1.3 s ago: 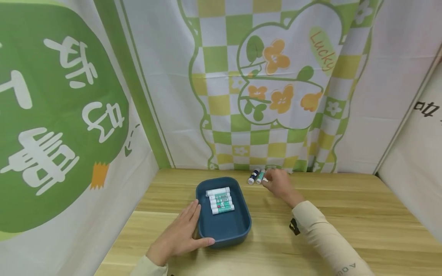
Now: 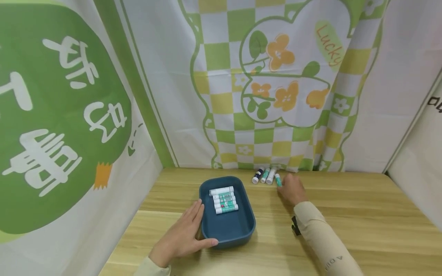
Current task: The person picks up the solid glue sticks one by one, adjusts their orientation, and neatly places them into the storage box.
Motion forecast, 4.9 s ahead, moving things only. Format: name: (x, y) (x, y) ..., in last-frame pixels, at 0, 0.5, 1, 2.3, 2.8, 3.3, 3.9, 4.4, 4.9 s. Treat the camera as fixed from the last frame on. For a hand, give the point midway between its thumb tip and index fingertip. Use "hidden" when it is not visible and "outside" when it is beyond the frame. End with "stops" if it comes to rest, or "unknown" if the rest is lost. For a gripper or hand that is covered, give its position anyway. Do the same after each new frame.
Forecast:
green and white glue stick: (278, 180) (279, 179) (282, 177) (259, 176) (242, 189) (228, 204) (226, 212) stops
right hand: (276, 189) (275, 186) (278, 186) (258, 178) (243, 190) (230, 202) (227, 208) (228, 210) (230, 211)

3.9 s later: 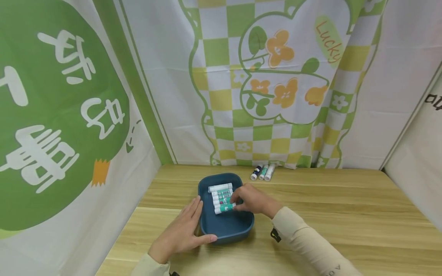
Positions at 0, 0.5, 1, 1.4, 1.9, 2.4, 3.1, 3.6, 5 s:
right hand: (225, 205) (226, 207) (229, 207) (229, 208) (226, 200) (246, 186) (269, 179) (264, 177) (273, 177)

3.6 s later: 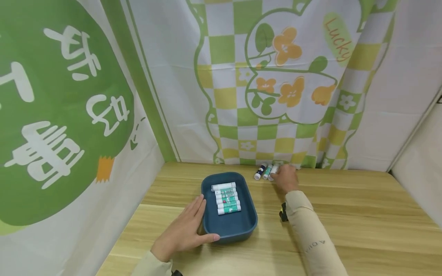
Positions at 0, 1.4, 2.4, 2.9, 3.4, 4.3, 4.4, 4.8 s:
large white glue stick: (274, 172) (280, 171) (286, 169) (275, 175) (257, 179) (232, 199) (231, 202) (227, 208)
right hand: (267, 177) (277, 177) (286, 170) (276, 175) (258, 179) (234, 197) (233, 199) (228, 203)

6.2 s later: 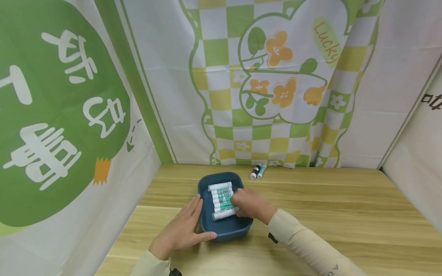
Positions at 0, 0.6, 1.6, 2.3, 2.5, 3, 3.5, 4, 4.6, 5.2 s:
right hand: (230, 209) (231, 210) (239, 186) (256, 179) (258, 178) (255, 172) (255, 173) (261, 173) stops

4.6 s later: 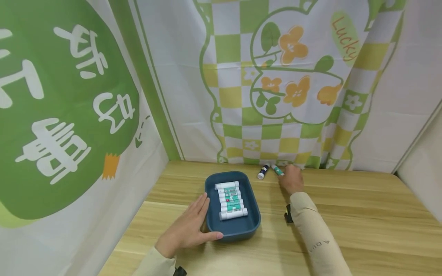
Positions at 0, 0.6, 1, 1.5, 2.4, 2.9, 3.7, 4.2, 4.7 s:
green and white glue stick: (278, 170) (275, 171) (272, 173) (258, 177) (239, 193) (234, 209) (234, 219) stops
right hand: (275, 176) (272, 176) (270, 176) (258, 180) (241, 194) (235, 207) (236, 216) (238, 217) (235, 215)

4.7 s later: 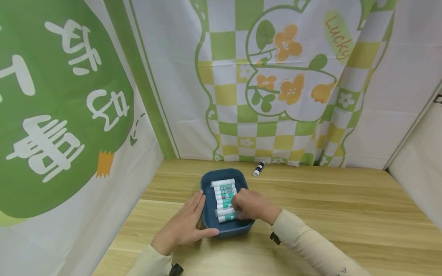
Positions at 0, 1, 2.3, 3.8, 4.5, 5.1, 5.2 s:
dark blue and white glue stick: (259, 169) (258, 168) (259, 167) (266, 165) (258, 165) (246, 175) (243, 180)
right hand: (231, 212) (250, 175) (251, 173) (265, 168) (260, 168) (250, 177) (248, 181)

